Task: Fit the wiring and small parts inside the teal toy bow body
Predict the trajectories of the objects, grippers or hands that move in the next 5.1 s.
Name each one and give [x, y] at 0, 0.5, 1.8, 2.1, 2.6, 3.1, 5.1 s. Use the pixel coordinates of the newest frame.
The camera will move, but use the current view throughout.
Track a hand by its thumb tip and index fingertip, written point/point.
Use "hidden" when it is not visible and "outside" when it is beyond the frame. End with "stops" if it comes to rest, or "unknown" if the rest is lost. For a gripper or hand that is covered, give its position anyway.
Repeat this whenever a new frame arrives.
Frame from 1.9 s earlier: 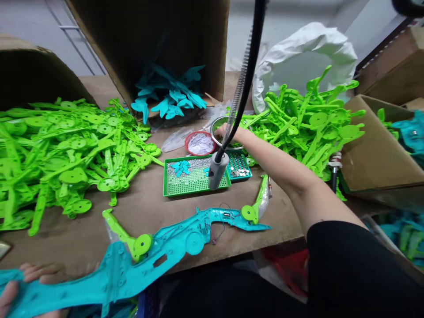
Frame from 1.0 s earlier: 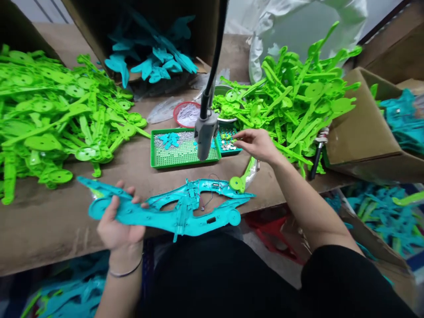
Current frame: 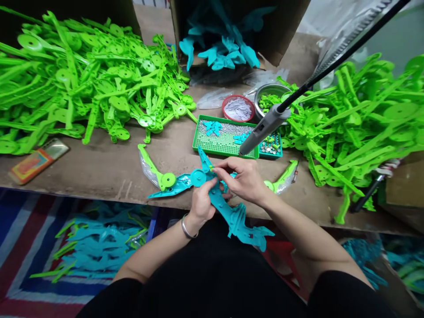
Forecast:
teal bow shell half: [232, 217] [233, 216] [218, 201] [210, 198] [204, 196] [202, 196] hidden
small green plastic peg: [211, 168] [216, 172] hidden hidden [163, 152] [162, 152] hidden
left hand: [218, 176]/[220, 177] [225, 180]/[222, 180] [183, 160]/[182, 150] [174, 163]/[174, 152] [169, 160]/[173, 145] [171, 161]/[175, 144] unknown
right hand: [216, 168]/[214, 170] [216, 172]/[216, 176] [293, 152]/[285, 148] [283, 153]/[277, 148] [278, 201]/[273, 195] [269, 210]/[265, 203] [256, 193]/[250, 191]

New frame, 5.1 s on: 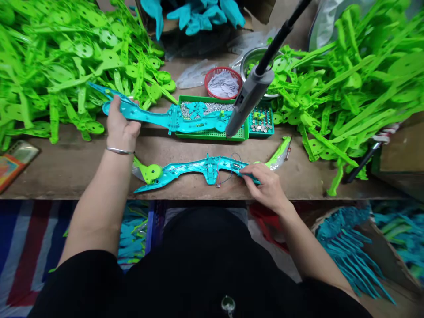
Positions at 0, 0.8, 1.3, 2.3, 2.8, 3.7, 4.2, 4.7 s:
teal bow body with green limbs: [209, 168] [216, 176] [219, 179] [218, 177] [220, 176] [218, 176] stops
thin wiring with small switch: [223, 180] [223, 180] [235, 190] [238, 184] [241, 182] [234, 190] [234, 185] [231, 181]
right hand: [246, 176]/[240, 174] [258, 185]/[255, 178] [242, 197]/[235, 193] [234, 179]/[231, 175] [239, 179]/[239, 172] [236, 199]/[235, 198] [237, 192]/[239, 189] [232, 176]/[238, 174]

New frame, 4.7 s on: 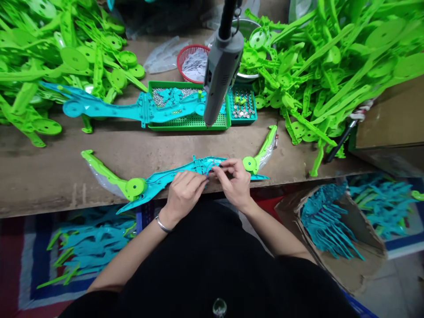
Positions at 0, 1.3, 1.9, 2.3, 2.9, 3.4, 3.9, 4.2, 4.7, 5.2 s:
thin wiring with small switch: [210, 174] [215, 173] [212, 166] [211, 165] [212, 163] [211, 160] [212, 161] [213, 161] [211, 163] [209, 161]
left hand: [205, 180]/[206, 180] [210, 174]/[224, 167] [204, 170]/[206, 168] [208, 168]/[210, 169] [210, 162]/[208, 157] [209, 161]/[210, 159] [209, 164]/[210, 165] [208, 167]/[212, 168] [207, 185]/[210, 168] [204, 191]/[211, 167]
right hand: [214, 168]/[221, 165] [218, 181]/[220, 183] [225, 166]/[218, 164] [214, 155]/[215, 156] [216, 158]/[210, 155] [223, 157]/[215, 158] [218, 155]/[211, 155] [217, 155]/[211, 156] [214, 157]/[208, 157] [214, 157]/[210, 160]

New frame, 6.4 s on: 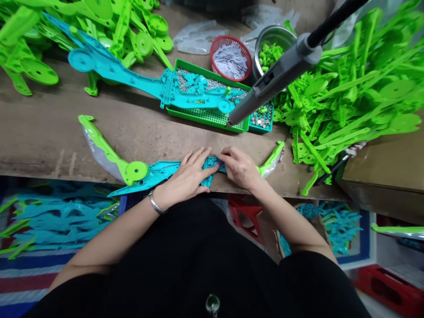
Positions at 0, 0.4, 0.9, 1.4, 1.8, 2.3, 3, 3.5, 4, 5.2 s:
left hand: [206, 188]/[219, 165] [206, 188]/[219, 165] [220, 178]/[218, 166] [218, 164]/[218, 165] [218, 165]/[219, 166] [215, 181]/[217, 166] stops
right hand: [225, 160]/[215, 156] [227, 163]/[219, 158] [227, 164]/[219, 164] [229, 164]/[222, 164] [230, 163]/[220, 159] [226, 161]/[216, 160] [218, 160]/[215, 161] [220, 159]/[215, 161] [220, 159]/[216, 163] [223, 158]/[221, 161]

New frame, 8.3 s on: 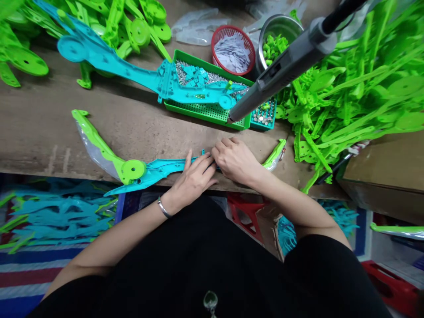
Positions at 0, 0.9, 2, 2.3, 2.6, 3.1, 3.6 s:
left hand: [215, 179]/[217, 168] [215, 179]/[213, 171] [213, 177]/[217, 162] [213, 178]/[218, 161] [214, 179]/[217, 162] [214, 179]/[216, 162] [214, 175]/[217, 158]
right hand: [218, 157]/[217, 157] [218, 157]/[216, 159] [216, 154]/[215, 155] [219, 165]/[217, 155] [217, 163]/[215, 154] [256, 163]/[251, 161] [240, 174]/[234, 172]

